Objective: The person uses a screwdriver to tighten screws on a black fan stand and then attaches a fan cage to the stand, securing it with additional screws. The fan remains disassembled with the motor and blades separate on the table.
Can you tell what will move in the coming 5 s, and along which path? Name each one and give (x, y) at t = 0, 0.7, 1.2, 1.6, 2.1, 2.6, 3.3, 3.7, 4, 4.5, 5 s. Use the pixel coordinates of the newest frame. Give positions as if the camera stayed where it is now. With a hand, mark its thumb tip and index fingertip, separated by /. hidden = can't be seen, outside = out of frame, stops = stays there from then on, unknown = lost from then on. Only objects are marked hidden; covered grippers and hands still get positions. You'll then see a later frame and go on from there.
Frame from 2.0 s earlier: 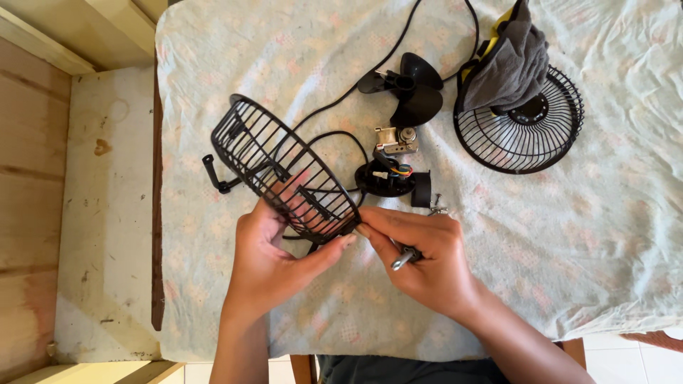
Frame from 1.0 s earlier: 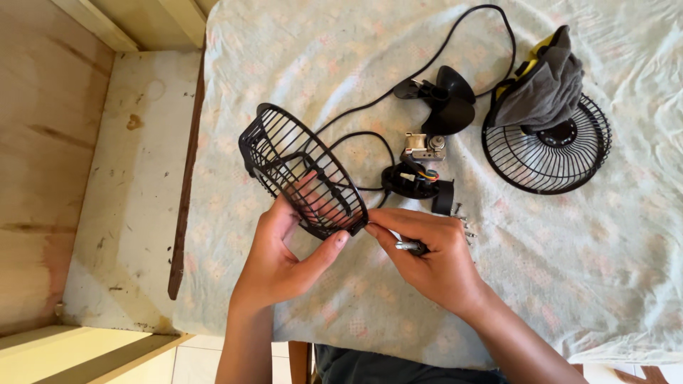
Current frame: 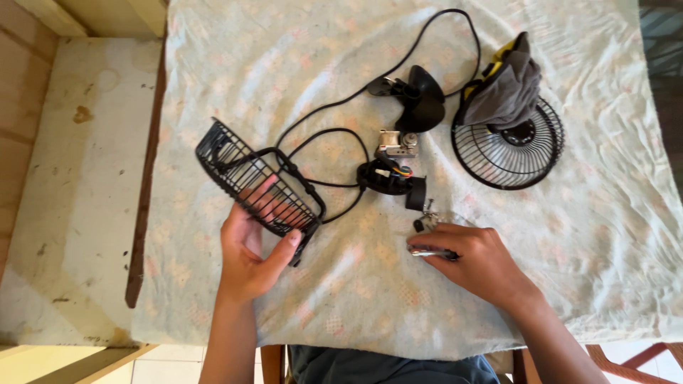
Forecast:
black wire fan cage with stand: (258, 181) (259, 185) (249, 191) (241, 199) stops
black-handled screwdriver: (438, 253) (425, 257) (422, 256) (380, 248) (365, 253) (360, 254) (347, 259) (346, 271) (333, 293) (339, 283) (340, 282)
small metal washer: hidden hidden (376, 252) (327, 250) (309, 253) (301, 246) hidden hidden hidden hidden hidden
left hand: (297, 236)/(273, 187) (306, 240)/(282, 199) (292, 237)/(271, 216) (282, 248)/(258, 224) (297, 260)/(273, 228) (287, 255)/(268, 226) (291, 259)/(269, 228) (291, 258)/(272, 232) (289, 258)/(271, 230) (292, 258)/(260, 218) (291, 259)/(262, 217)
right hand: (423, 259)/(412, 242) (407, 261)/(400, 249) (384, 255)/(380, 245) (341, 253)/(332, 239) (326, 254)/(317, 243) (319, 249)/(310, 237) (313, 251)/(302, 239) (309, 252)/(299, 242) (305, 255)/(297, 246) stops

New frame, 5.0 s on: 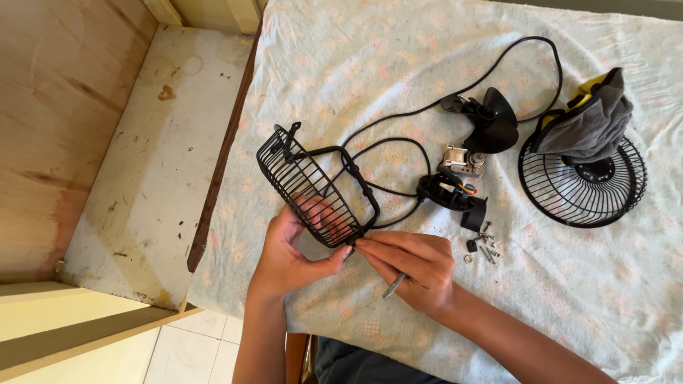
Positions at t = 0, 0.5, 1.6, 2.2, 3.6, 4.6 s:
black-handled screwdriver: (396, 284) (403, 276) (407, 273) (417, 277) (489, 269) (423, 259)
left hand: (347, 253)/(327, 209) (346, 250)/(330, 205) (349, 252)/(333, 209) (351, 252)/(327, 225) (358, 251)/(333, 236) (357, 253)/(335, 230)
right hand: (362, 251)/(363, 241) (366, 248)/(364, 239) (369, 250)/(367, 240) (379, 262)/(380, 243) (456, 262)/(454, 248) (384, 260)/(380, 253)

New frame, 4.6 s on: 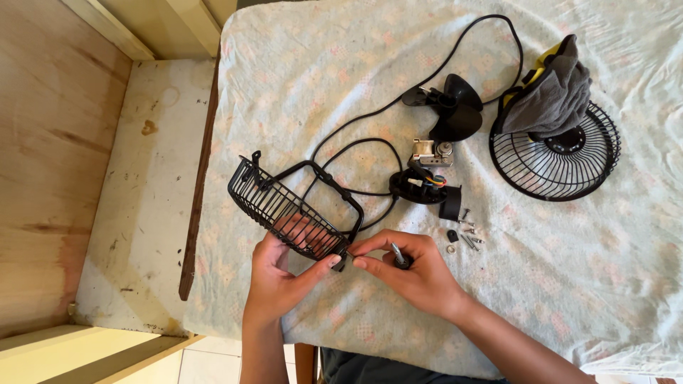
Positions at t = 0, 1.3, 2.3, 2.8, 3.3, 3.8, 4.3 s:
black-handled screwdriver: (400, 257) (394, 270) (401, 273) (402, 268) (404, 267) (401, 271) (410, 268)
left hand: (334, 260)/(308, 241) (334, 262)/(313, 240) (339, 267)/(325, 244) (342, 266)/(330, 244) (340, 265)/(331, 247) (341, 266)/(329, 247) (341, 266)/(324, 248)
right hand: (361, 263)/(358, 256) (357, 269)/(355, 252) (359, 266)/(360, 253) (359, 264)/(362, 253) (361, 262)/(364, 251) (360, 263)/(361, 252) (375, 276)/(376, 250)

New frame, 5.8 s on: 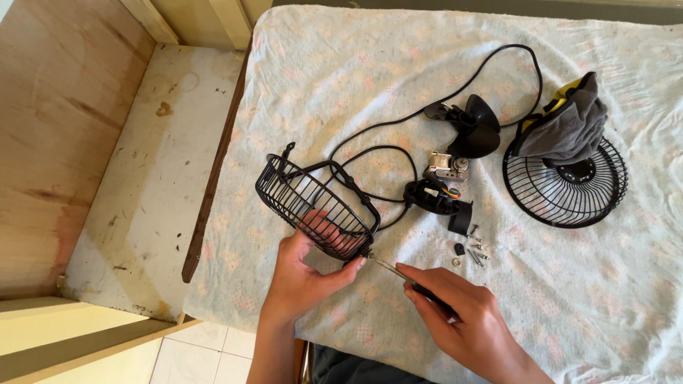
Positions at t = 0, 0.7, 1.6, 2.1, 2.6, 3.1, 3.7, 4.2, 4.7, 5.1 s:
left hand: (361, 262)/(345, 245) (360, 261)/(345, 240) (360, 262)/(348, 243) (359, 262)/(348, 242) (359, 262)/(344, 236) (358, 262)/(347, 244) (359, 261)/(345, 241) (357, 260)/(340, 232) (359, 262)/(342, 240) (360, 264)/(342, 230)
right hand: (412, 297)/(401, 266) (410, 300)/(404, 266) (427, 274)/(402, 280) (407, 306)/(409, 267) (424, 293)/(410, 270) (417, 290)/(395, 272) (406, 299)/(393, 269) (435, 302)/(408, 268) (419, 297)/(399, 270) (424, 276)/(389, 277)

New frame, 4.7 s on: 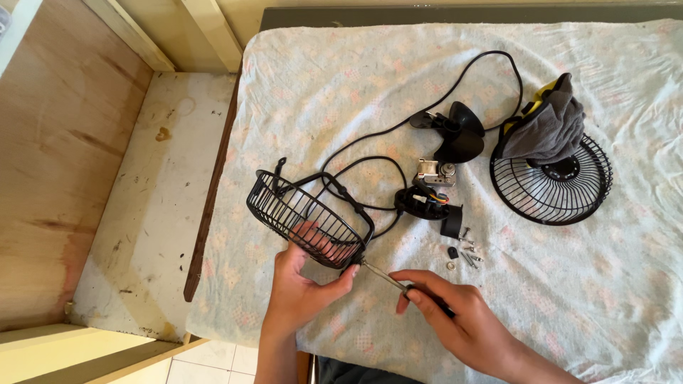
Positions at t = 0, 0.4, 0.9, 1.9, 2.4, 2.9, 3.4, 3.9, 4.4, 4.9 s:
black wire fan cage with stand: (305, 221) (307, 220) (311, 219) (317, 215) stops
left hand: (354, 269)/(337, 248) (356, 271)/(336, 238) (357, 268)/(337, 231) (362, 266)/(337, 222) (362, 265)/(339, 222) (362, 265)/(338, 220) (364, 265)/(343, 227) (364, 265)/(344, 226) (364, 264)/(347, 236) (362, 264)/(344, 229)
right hand: (415, 301)/(395, 276) (419, 279)/(386, 282) (401, 317)/(400, 279) (425, 285)/(398, 278) (404, 316)/(393, 270) (415, 304)/(409, 273) (422, 292)/(400, 277) (424, 281)/(394, 289) (414, 301)/(401, 267) (413, 302)/(400, 267)

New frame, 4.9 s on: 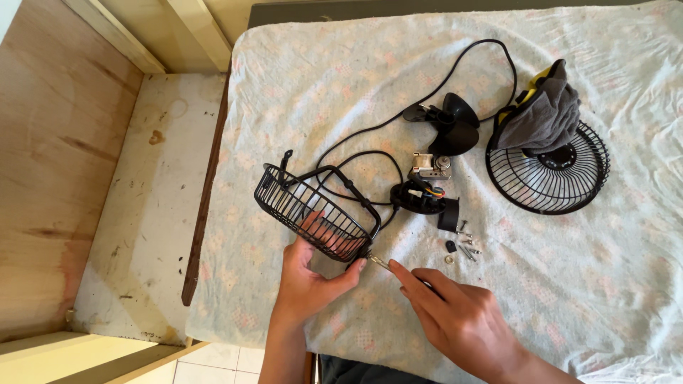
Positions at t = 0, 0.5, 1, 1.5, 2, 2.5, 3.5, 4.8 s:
black-handled screwdriver: (408, 277) (413, 296) (414, 291) (411, 281) (412, 290) (414, 297) (399, 282) (401, 279)
left hand: (360, 263)/(341, 229) (362, 268)/(334, 217) (362, 267)/(332, 216) (359, 265)/(345, 247) (360, 267)/(346, 249) (361, 268)/(345, 247) (361, 266)/(342, 238) (362, 268)/(340, 231)
right hand: (412, 300)/(398, 265) (420, 286)/(391, 272) (399, 313)/(396, 270) (428, 301)/(406, 274) (419, 296)/(398, 278) (425, 284)/(390, 279) (403, 304)/(395, 270) (410, 298)/(401, 271)

